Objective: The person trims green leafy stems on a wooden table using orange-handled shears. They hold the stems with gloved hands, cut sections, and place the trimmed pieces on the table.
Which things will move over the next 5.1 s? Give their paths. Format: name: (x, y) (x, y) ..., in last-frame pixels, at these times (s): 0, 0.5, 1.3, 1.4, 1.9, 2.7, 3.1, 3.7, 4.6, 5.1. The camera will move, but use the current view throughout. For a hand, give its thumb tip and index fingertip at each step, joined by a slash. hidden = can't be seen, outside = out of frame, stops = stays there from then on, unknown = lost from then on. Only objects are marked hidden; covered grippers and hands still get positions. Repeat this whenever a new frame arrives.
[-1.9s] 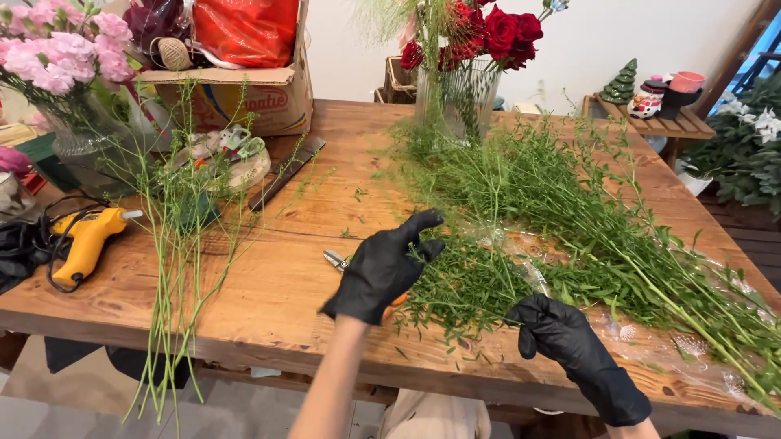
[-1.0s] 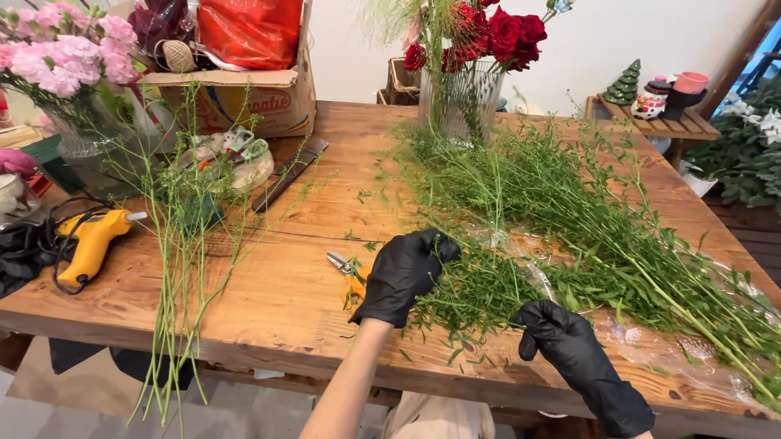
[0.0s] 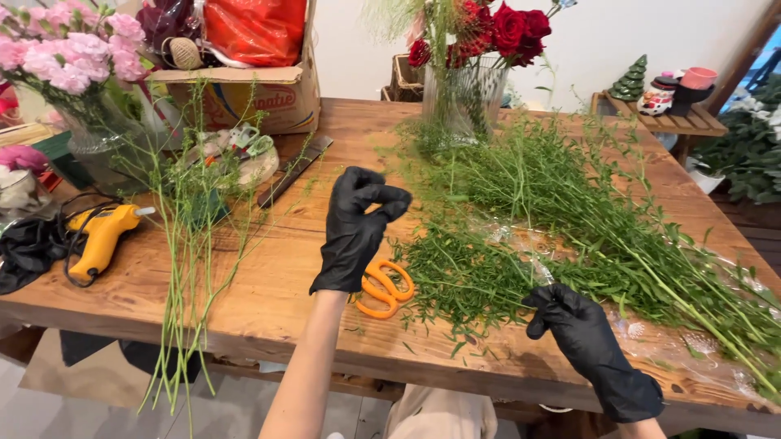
thin branching green stem: (470, 232) (471, 219) (462, 217) (465, 212) (448, 185) (466, 196) (459, 200) (490, 190) (485, 196) (492, 203)
left hand: (401, 201)/(400, 196) (335, 179)/(331, 172) (402, 194)/(401, 209) (376, 180)/(376, 191) (470, 209)/(481, 184) (466, 197)/(482, 173) (446, 183)/(449, 183) (447, 185)/(437, 150) (456, 213)/(445, 202) (395, 217)/(398, 189)
right hand: (542, 302)/(532, 306) (533, 275)/(524, 270) (525, 288)/(512, 270) (528, 291)/(514, 270) (500, 272)/(493, 264) (484, 290)/(477, 274) (491, 286)/(485, 270) (517, 282)/(510, 265) (514, 284)/(512, 267) (527, 295)/(524, 271)

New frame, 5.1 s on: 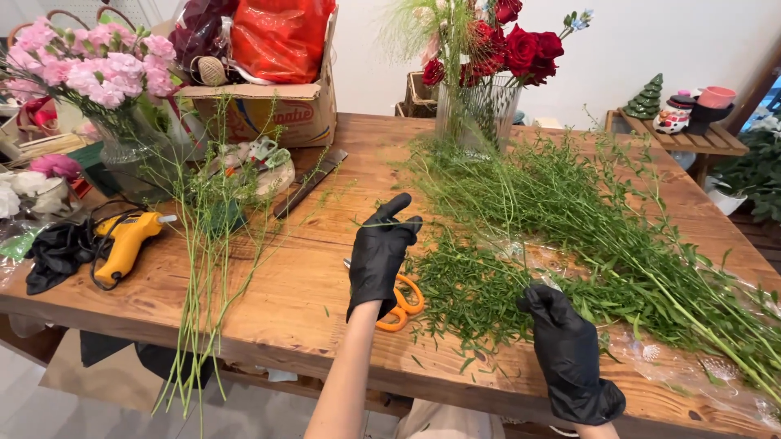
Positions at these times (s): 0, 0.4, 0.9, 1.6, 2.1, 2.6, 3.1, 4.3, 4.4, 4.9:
thin branching green stem: (503, 217) (501, 226) (499, 223) (495, 227) (533, 224) (385, 220) (177, 253) hidden hidden hidden
left hand: (406, 229)/(409, 201) (437, 197)/(428, 178) (401, 179)/(407, 165) (419, 178)/(423, 183) (420, 268)/(421, 260) (395, 316)/(396, 314) (183, 316)/(188, 321) (365, 307)/(371, 300) (371, 293)/(378, 283) (424, 298)/(410, 260)
right hand: (537, 311)/(534, 287) (535, 319)/(537, 295) (534, 324)/(532, 302) (531, 328)/(534, 304) (526, 279)/(525, 271) (386, 267)/(382, 256) (511, 316)/(504, 303) (442, 311)/(433, 304) (467, 308)/(459, 297) (750, 317)/(747, 301)

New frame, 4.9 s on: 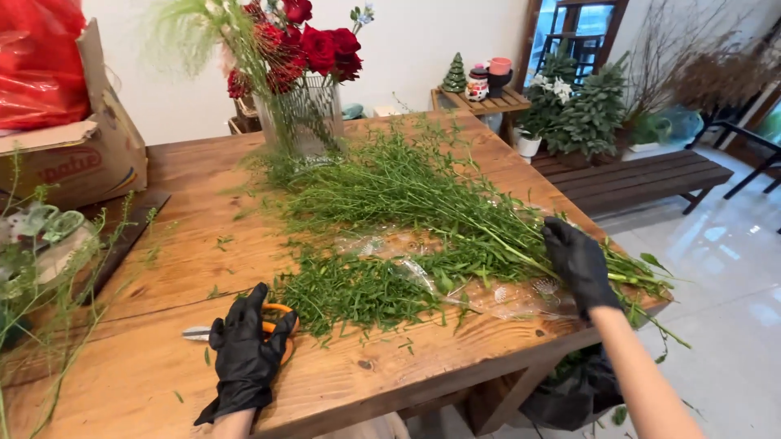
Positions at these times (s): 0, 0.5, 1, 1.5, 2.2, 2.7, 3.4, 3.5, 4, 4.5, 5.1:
orange-handled shears: (250, 332) (211, 342) stops
long leafy green stem: (531, 222) (532, 190) (578, 155) (506, 210) (562, 110) (548, 151) (673, 93) (619, 107) (390, 218) (361, 240) (341, 232)
left hand: (292, 323)/(266, 290) (285, 326)/(255, 295) (275, 326)/(243, 302) (273, 326)/(244, 303) (277, 325)/(246, 304) (422, 265)/(416, 226) (499, 250)/(490, 204) (499, 213)/(484, 175) (261, 161)/(275, 170) (246, 200)/(249, 215) (203, 208)/(204, 218)
right hand: (543, 237)/(540, 224) (555, 203)/(547, 194) (612, 177)/(601, 168) (522, 218)/(514, 210) (593, 128)/(598, 156) (578, 175)/(576, 175) (727, 159)/(719, 143) (686, 185)/(673, 173) (474, 244)/(463, 229) (272, 210)/(263, 175) (345, 247)/(351, 243)

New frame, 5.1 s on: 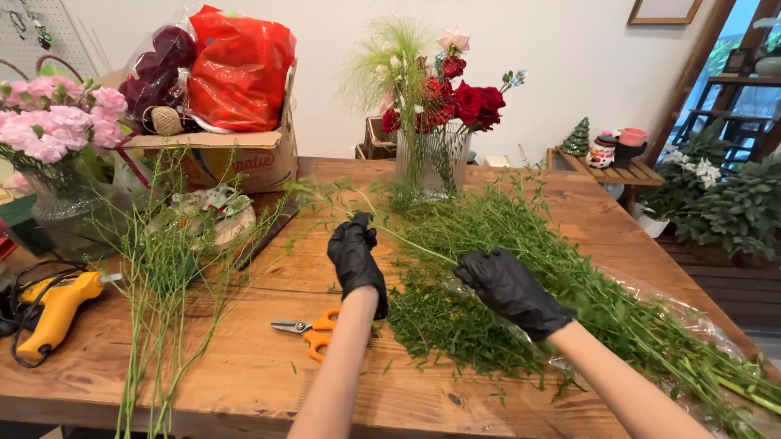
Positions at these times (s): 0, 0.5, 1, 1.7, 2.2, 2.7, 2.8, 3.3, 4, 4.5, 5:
long leafy green stem: (470, 266) (461, 270) (386, 257) (501, 325) (492, 363) (484, 375) (481, 373) (475, 373) (463, 375) (454, 362) (454, 363)
left hand: (362, 218)/(361, 226) (325, 199)/(320, 206) (144, 196)/(147, 193) (425, 267)/(421, 277) (399, 292)/(391, 295) (377, 299)/(365, 303) (373, 296)/(363, 300) (354, 295)/(352, 307) (354, 285)/(347, 297) (346, 287)/(341, 282) (291, 254)/(305, 258)
right hand: (470, 280)/(475, 278) (490, 293)/(487, 278) (569, 323)/(559, 307) (469, 330)/(455, 295) (458, 353)/(443, 329) (395, 311)/(387, 293) (388, 313)/(380, 300) (404, 321)/(397, 321) (381, 363)/(377, 347) (353, 293)/(345, 283) (368, 333)/(373, 328)

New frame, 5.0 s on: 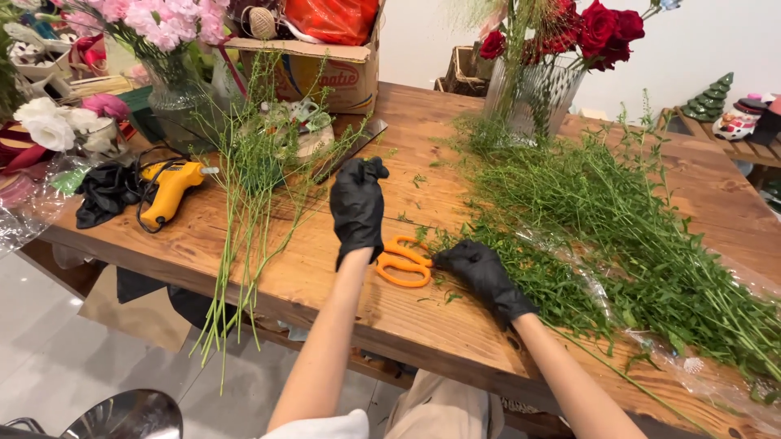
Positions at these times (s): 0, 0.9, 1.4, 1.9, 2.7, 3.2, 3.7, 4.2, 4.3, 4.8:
long leafy green stem: (519, 305) (521, 320) (510, 303) (540, 267) (524, 291) (514, 298) (520, 279) (531, 278) (539, 279) (532, 266)
left hand: (371, 166)/(384, 173) (440, 249)/(434, 253) (410, 198)/(419, 193) (415, 196)/(418, 196) (416, 210)/(411, 222) (414, 216)/(414, 208) (410, 199)/(406, 184) (435, 213)/(442, 221) (419, 221)/(427, 224) (464, 228)/(464, 232)
right hand: (435, 259)/(440, 256) (470, 223)/(470, 221) (503, 240)/(498, 220) (498, 250)/(496, 260) (441, 243)/(440, 243) (466, 230)/(458, 226) (468, 263)/(468, 257) (491, 251)/(491, 266) (502, 253)/(500, 266) (509, 259)/(505, 258)

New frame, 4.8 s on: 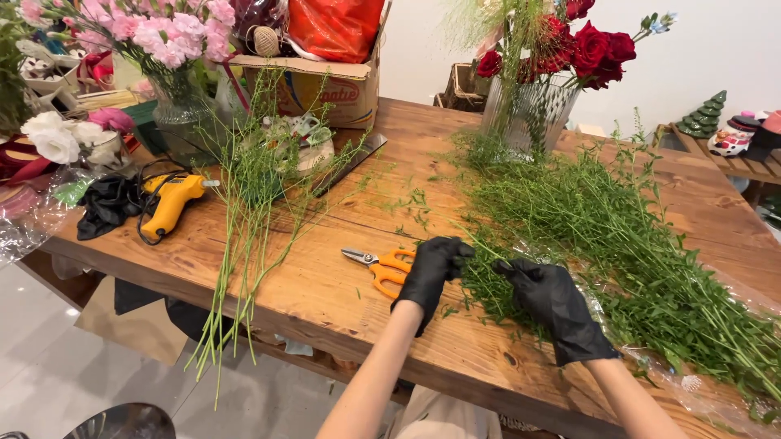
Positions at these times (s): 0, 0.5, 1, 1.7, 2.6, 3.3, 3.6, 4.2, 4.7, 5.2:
long leafy green stem: (531, 280) (528, 279) (543, 289) (537, 302) (539, 307) (546, 308) (541, 308) (541, 310) (539, 307) (534, 308)
left hand: (464, 241)/(464, 246) (435, 224)/(421, 214) (392, 216)/(402, 220) (465, 219)/(476, 239) (469, 218)/(460, 202) (434, 207)/(433, 194) (473, 223)/(456, 216) (419, 196)/(434, 206) (453, 230)/(462, 203) (414, 212)/(432, 219)
right hand: (508, 273)/(504, 272) (517, 282)/(517, 272) (547, 295)/(525, 298) (546, 316)/(561, 358) (550, 314)/(532, 342) (567, 317)/(542, 345) (558, 317)/(536, 344) (557, 318)/(546, 350) (556, 315)/(531, 339) (548, 314)/(540, 341)

